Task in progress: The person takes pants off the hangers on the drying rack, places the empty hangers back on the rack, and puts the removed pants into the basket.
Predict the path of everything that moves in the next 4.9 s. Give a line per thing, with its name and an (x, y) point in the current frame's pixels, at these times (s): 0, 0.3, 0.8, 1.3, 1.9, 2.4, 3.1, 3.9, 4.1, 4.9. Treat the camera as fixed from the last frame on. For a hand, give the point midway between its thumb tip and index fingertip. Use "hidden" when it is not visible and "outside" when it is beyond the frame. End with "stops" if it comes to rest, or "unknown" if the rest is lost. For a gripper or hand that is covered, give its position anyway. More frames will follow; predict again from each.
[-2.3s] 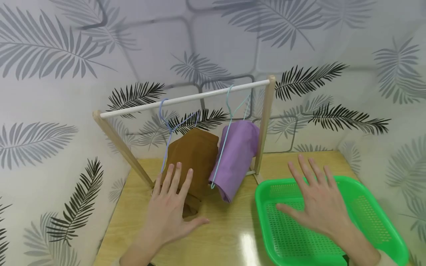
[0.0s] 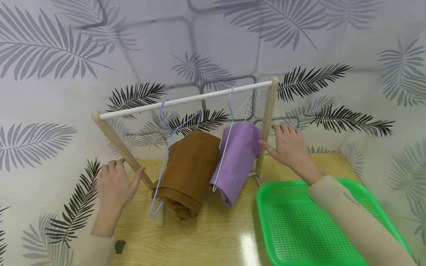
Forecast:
wooden drying rack: (187, 99) (187, 99) (187, 99) (188, 99) (192, 98) (194, 96) (197, 94) (200, 92) stops
left hand: (140, 163) (141, 163) (140, 164) (141, 165) (142, 161) (144, 157) (147, 150) (149, 146) (149, 145) (151, 149)

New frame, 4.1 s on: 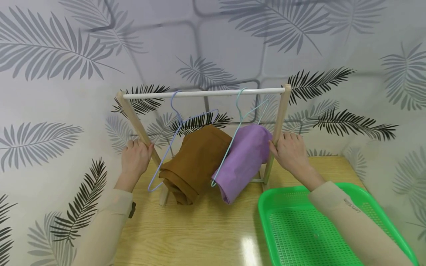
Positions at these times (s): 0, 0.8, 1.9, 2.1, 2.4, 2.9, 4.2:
left hand: (153, 146) (154, 150) (165, 141) (175, 141) (192, 146) (214, 155) (228, 157)

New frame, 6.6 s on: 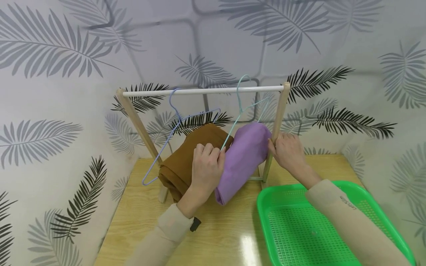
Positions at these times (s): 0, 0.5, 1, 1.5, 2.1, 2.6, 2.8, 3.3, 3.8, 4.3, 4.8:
mint green hanger: (240, 116) (241, 121) (240, 126) (237, 136) (235, 140) (235, 141) (235, 141) (234, 140) (234, 139) stops
purple pants: (243, 159) (244, 164) (243, 170) (240, 179) (239, 184) stops
left hand: (222, 152) (223, 159) (221, 166) (218, 174) (216, 179) (214, 179) (214, 180) (212, 182) stops
right hand: (270, 142) (270, 142) (270, 143) (269, 143) (269, 143) (269, 144) (271, 147) (275, 156) (271, 170) (262, 177) (257, 178)

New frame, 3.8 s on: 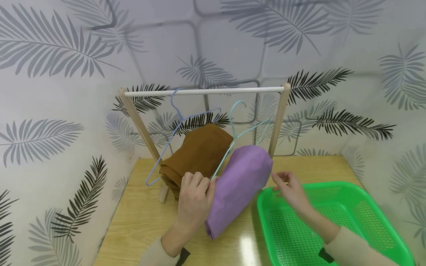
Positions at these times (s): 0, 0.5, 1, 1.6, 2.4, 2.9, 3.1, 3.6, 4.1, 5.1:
mint green hanger: (235, 140) (234, 138) (234, 137) (236, 139) (232, 138) (231, 140) (231, 141) (224, 142) (223, 143) (222, 148)
purple pants: (239, 188) (238, 186) (240, 186) (240, 187) (242, 184) (243, 185) (243, 185) (242, 183) (245, 182) (250, 172)
right hand: (271, 171) (262, 178) (258, 178) (247, 173) (253, 172) (256, 164) (255, 161) (252, 157) (256, 157) (262, 137)

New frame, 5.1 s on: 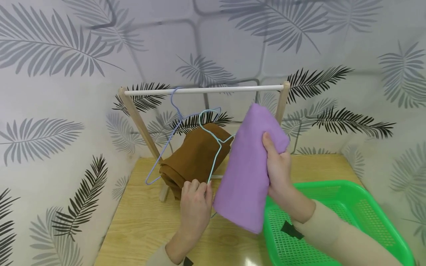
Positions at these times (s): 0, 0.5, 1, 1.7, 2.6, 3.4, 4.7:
purple pants: (250, 170) (250, 165) (254, 158) (269, 159) (285, 173) (309, 192) (307, 212)
right hand: (261, 135) (262, 129) (267, 121) (283, 118) (291, 137) (306, 156) (299, 182)

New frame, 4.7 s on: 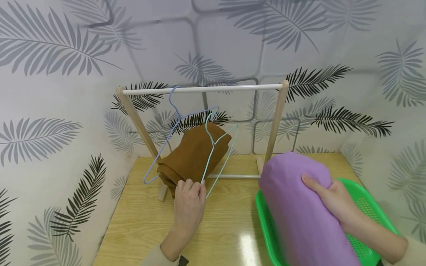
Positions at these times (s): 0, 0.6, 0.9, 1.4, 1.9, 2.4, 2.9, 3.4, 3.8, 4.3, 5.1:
purple pants: (306, 211) (305, 214) (306, 214) (306, 214) (313, 218) (318, 217) (323, 217) stops
right hand: (298, 181) (301, 185) (302, 186) (303, 187) (311, 187) (318, 182) (324, 184) (329, 182) (329, 185) (329, 186) (329, 189)

